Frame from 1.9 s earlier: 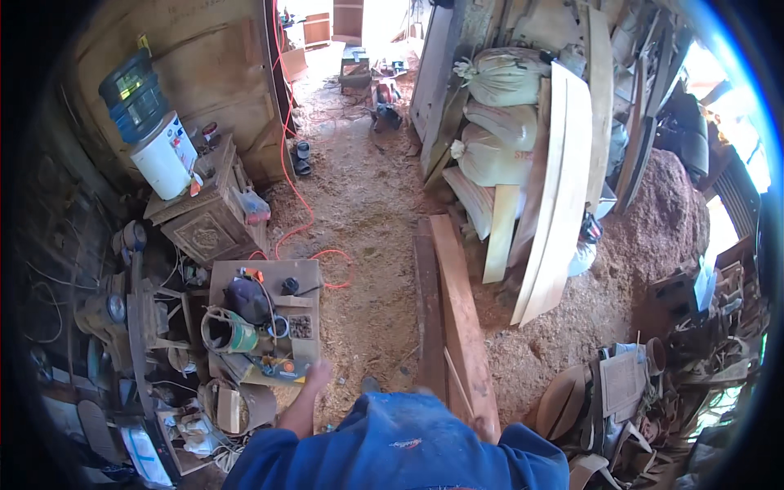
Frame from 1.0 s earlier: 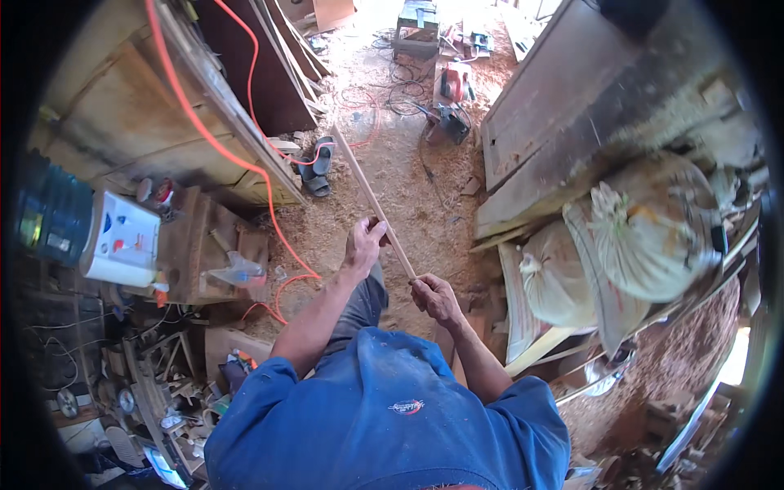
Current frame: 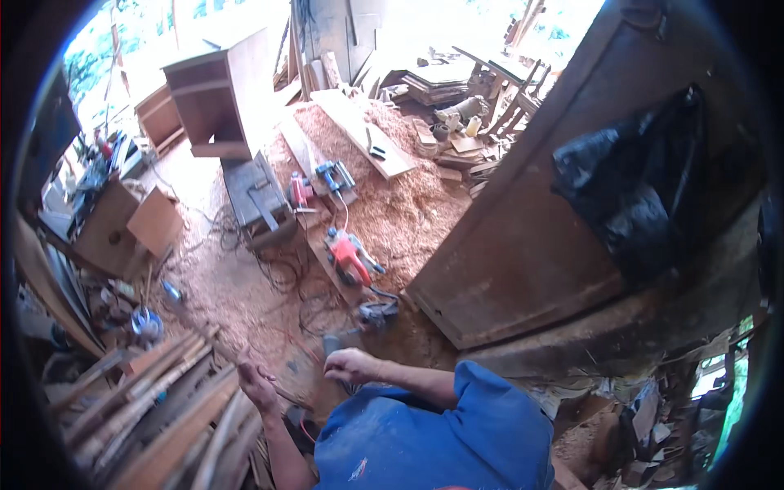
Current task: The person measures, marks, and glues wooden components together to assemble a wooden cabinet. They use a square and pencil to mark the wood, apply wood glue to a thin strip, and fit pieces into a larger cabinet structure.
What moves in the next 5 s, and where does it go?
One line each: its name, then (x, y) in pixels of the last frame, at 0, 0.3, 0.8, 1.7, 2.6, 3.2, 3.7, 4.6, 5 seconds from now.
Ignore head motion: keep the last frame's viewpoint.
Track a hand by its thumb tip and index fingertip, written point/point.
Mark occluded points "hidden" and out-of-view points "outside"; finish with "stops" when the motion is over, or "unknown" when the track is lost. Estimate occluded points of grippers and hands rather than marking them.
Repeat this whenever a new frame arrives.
thin wooden strip: (239, 361) (153, 237) (137, 168) (97, 130) (217, 141) stops
metal try square: (261, 206) (261, 206) (261, 206) (261, 206) (261, 206) (259, 207) (258, 194) (230, 82) (236, 81)
left hand: (244, 360)/(248, 347) (170, 283)/(179, 272) (154, 214)/(154, 213) (99, 163)/(109, 165) (196, 100)/(199, 90) (213, 93)/(218, 80) (205, 95)/(210, 83) (217, 83)/(221, 82) (217, 87)/(224, 83)
right hand: (328, 376)/(328, 370) (240, 320)/(238, 314) (199, 234)/(200, 231) (155, 176)/(159, 175) (239, 214)/(243, 214) (260, 213)/(267, 208) (260, 200)/(262, 199) (238, 79)/(237, 78) (241, 77)/(242, 77)

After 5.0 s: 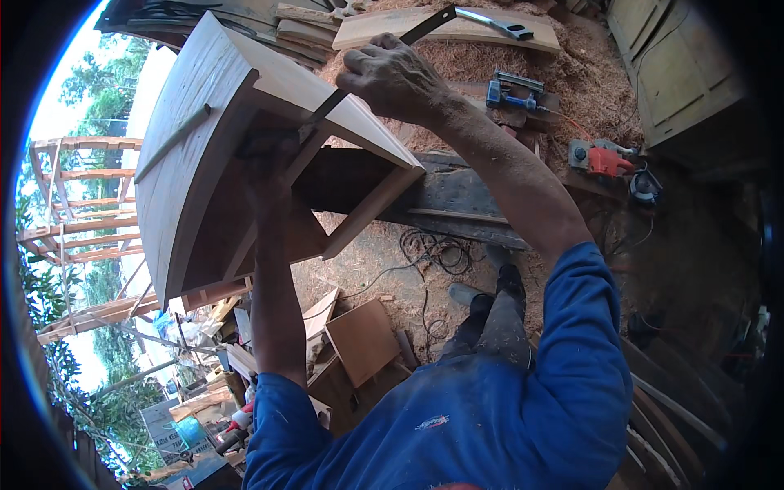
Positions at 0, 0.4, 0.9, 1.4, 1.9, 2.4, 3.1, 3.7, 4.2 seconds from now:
metal try square: (323, 110) (315, 120) (318, 118) (321, 116) (302, 139) (294, 147) (293, 138) (277, 151) (276, 140)
black marking pen: hidden hidden hidden hidden hidden hidden hidden (522, 241) (361, 165)
left hand: (281, 167)/(286, 145) (275, 164)/(267, 155) (282, 150)/(276, 139) (287, 153)/(293, 131) (257, 164)/(254, 163) (263, 171)/(251, 167) (274, 162)/(260, 164) (269, 168)/(256, 169) (265, 162)/(259, 157)
right hand: (353, 85)/(351, 84) (335, 98)/(340, 97) (351, 90)/(349, 88) (359, 83)/(356, 79) (325, 114)/(325, 111) (314, 119)/(313, 116) (617, 221)/(601, 137) (505, 258)/(531, 231) (330, 142)/(333, 134)

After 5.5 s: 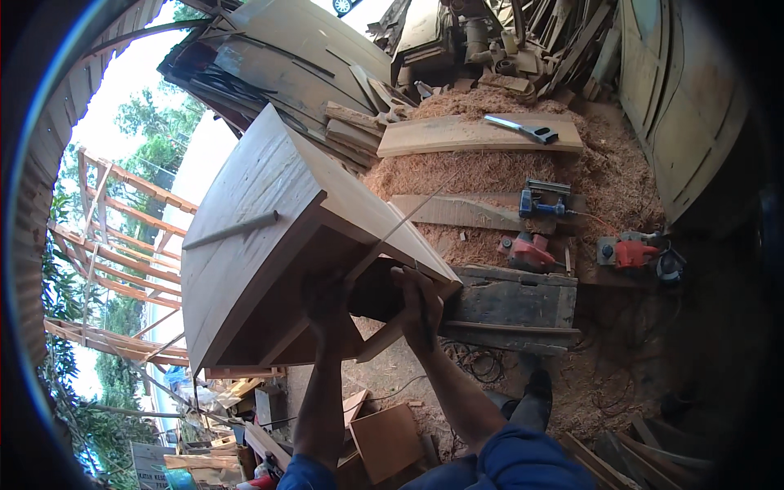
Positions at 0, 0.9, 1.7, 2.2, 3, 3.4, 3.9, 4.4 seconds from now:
metal try square: (382, 241) (410, 255) (364, 239) (359, 244) stops
black marking pen: (423, 300) (453, 312) (423, 278) (422, 285) stops
left hand: (342, 282)/(332, 273) (411, 307)/(401, 286) (411, 272)/(374, 252) (407, 283)/(372, 265) (398, 278)/(374, 266) (401, 278)/(365, 259) (400, 278)/(364, 263) (402, 277)/(366, 265)
right hand: (407, 283)/(405, 270) (436, 305)/(439, 275) (403, 277)/(402, 249) stops

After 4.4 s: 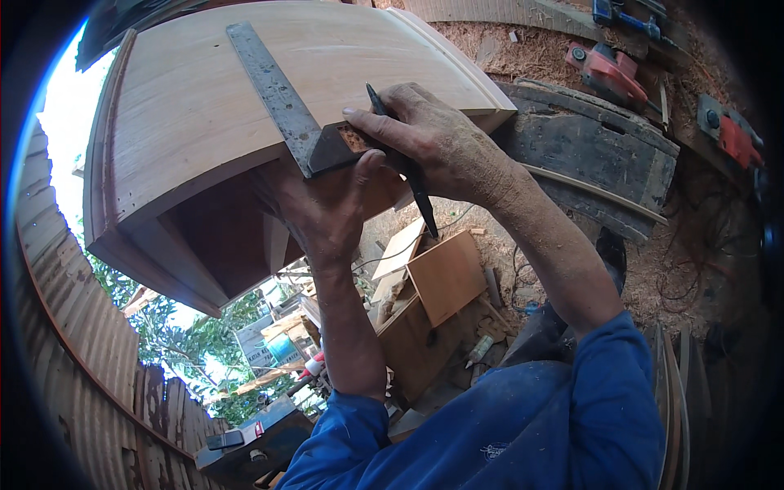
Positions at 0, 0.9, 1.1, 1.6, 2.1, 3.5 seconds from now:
thin wooden strip: (594, 189) (594, 189) (594, 189) (594, 189) (594, 189) (555, 166)
metal try square: (293, 120) (297, 115) (461, 99) (605, 130) (578, 155) (578, 155)
black marking pen: (409, 163) (413, 160) (521, 188) (637, 198) outside hidden
left hand: (376, 156)/(318, 147) (374, 161)/(302, 148) (379, 165)/(308, 142) (359, 229)/(274, 215) (527, 358)/(527, 342) (515, 340)/(515, 327)
right hand: (377, 154)/(353, 113) (385, 157)/(366, 112) (507, 159)/(499, 123) (635, 183)/(632, 164) outside/(353, 459) (599, 200)/(605, 192)

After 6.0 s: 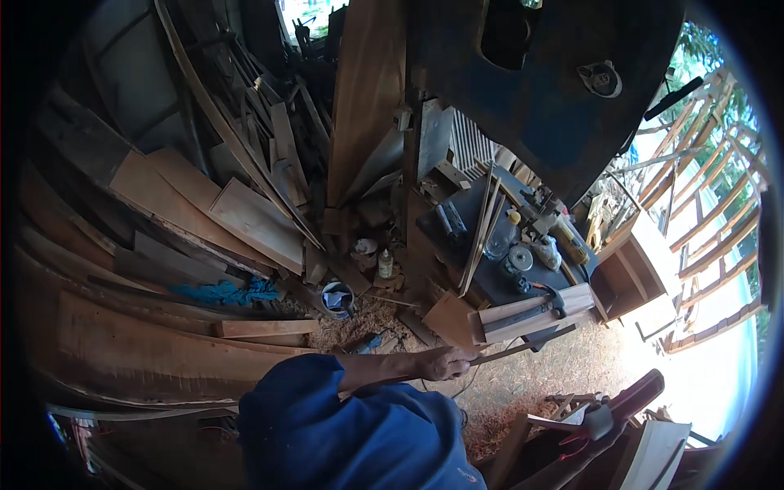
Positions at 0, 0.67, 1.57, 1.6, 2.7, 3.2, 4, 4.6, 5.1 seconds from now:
thin wooden strip: (472, 363) (470, 402) (485, 407) (486, 410) (487, 433) stops
red and white glue bottle: (619, 409) (627, 448) (643, 456) stops
left hand: (468, 367)/(482, 359) (473, 412)/(497, 398) (488, 408)/(493, 416) (489, 412)/(494, 420) (490, 433)/(496, 442) (489, 436)/(494, 443) stops
right hand: (605, 394)/(607, 386) (636, 457)/(635, 427) (642, 475)/(659, 437) (641, 474)/(660, 440) (629, 448)/(657, 449) (633, 444)/(663, 453) stops

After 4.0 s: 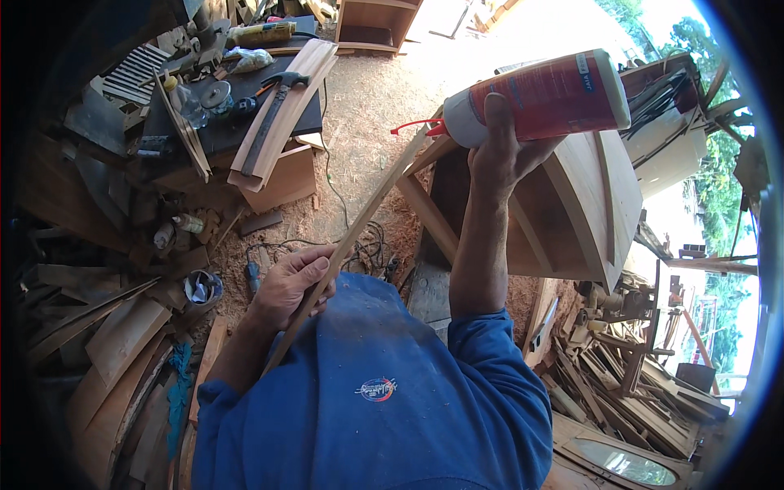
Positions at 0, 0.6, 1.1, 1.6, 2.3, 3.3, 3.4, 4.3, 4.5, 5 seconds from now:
thin wooden strip: (343, 247) (345, 249) (346, 246) (341, 247) (302, 171) (340, 120) (345, 117) (356, 134) (340, 138) (335, 136)
red and white glue bottle: (529, 102) (533, 110) (530, 103) (526, 106) (496, 137) (448, 168) (457, 171) (462, 177) (458, 177) (502, 176)
left hand: (323, 257)/(344, 252) (326, 258)/(348, 252) (327, 256)/(348, 249) (329, 251)/(349, 247) (315, 193)/(315, 163) (356, 171)/(361, 161) (354, 167)/(361, 159) (374, 180)/(374, 175) (368, 174)/(373, 172) (363, 164)/(355, 168)
right hand: (493, 98)/(564, 90) (503, 102)/(568, 96) (502, 97)/(563, 89) (517, 102)/(554, 96) (527, 143)/(493, 118) (464, 167)/(447, 154) (467, 171)/(451, 158) (488, 178)/(464, 162) (486, 177)/(462, 162) (533, 187)/(500, 148)

